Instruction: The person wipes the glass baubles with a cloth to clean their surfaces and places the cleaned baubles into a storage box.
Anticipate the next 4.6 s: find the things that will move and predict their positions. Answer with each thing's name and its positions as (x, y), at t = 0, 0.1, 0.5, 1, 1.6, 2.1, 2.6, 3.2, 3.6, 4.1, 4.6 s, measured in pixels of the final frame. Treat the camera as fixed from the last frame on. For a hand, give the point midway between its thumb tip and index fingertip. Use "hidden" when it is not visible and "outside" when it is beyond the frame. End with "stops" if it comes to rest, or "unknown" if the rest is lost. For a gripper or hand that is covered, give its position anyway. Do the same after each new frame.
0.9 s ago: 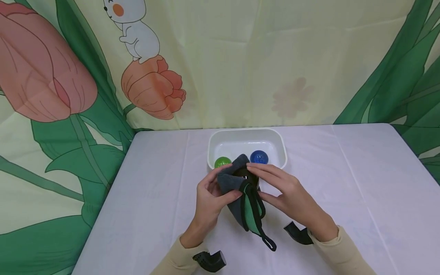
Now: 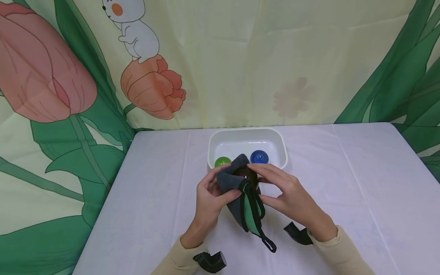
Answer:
gray and green cloth: (241, 196) (241, 196) (243, 198) (242, 198) (241, 195) (241, 193) (238, 190) (235, 189) (232, 193) (228, 197) (228, 204)
red glass bauble: (247, 176) (247, 177) (249, 179) (249, 179) (249, 175) (251, 173) (256, 168) (252, 158) (249, 158) stops
left hand: (238, 178) (237, 177) (240, 181) (239, 179) (238, 178) (237, 175) (232, 176) (227, 180) (226, 187) (220, 193) (214, 202)
right hand: (256, 184) (253, 184) (255, 184) (257, 186) (256, 180) (257, 177) (262, 172) (255, 161) (251, 159) (249, 159) (247, 159)

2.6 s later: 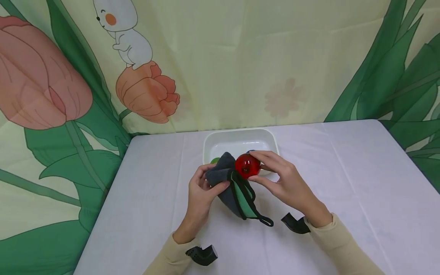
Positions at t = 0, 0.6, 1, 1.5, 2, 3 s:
gray and green cloth: (231, 188) (228, 187) (226, 192) (222, 196) (222, 203) (226, 204)
red glass bauble: (247, 166) (244, 157) (241, 157) (240, 158) stops
left hand: (225, 175) (220, 179) (220, 186) (214, 192) (209, 201) (211, 204)
right hand: (252, 169) (247, 159) (244, 158) (242, 158) (240, 159) (239, 162)

